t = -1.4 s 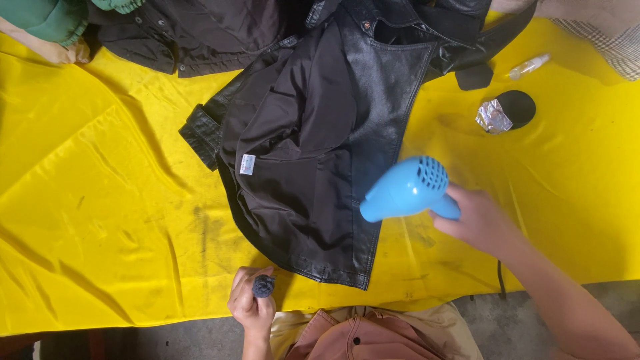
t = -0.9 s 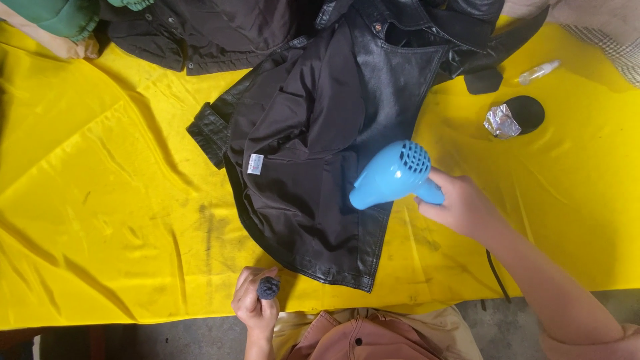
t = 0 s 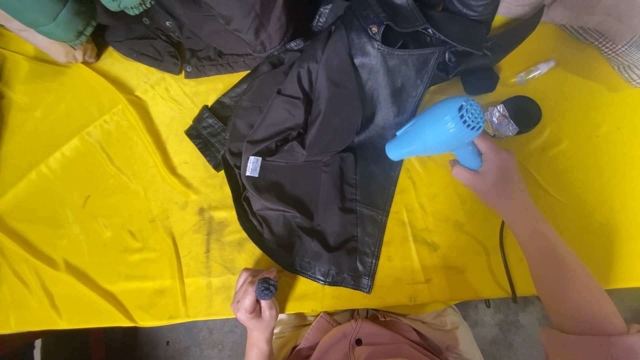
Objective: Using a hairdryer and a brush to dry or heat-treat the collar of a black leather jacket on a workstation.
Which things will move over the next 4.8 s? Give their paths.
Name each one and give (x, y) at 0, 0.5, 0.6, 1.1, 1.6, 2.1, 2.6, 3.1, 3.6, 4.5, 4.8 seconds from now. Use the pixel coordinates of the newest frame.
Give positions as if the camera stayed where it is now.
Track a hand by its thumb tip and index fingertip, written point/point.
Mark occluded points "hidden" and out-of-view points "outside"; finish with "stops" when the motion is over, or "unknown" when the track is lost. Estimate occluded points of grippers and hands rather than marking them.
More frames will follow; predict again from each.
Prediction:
blue hairdryer: (440, 130) (393, 163) (392, 145) (402, 186) (396, 252) (424, 176) (446, 127) (423, 170) (407, 123) (407, 148) (408, 194)
right hand: (452, 166)/(463, 161) (414, 192)/(423, 190) (410, 178)/(414, 168) (422, 215)/(434, 215) (423, 276)/(437, 275) (442, 208)/(457, 209) (455, 162)/(463, 160) (442, 199)/(459, 199) (415, 158)/(420, 143) (422, 181)/(431, 179) (428, 222)/(447, 224)

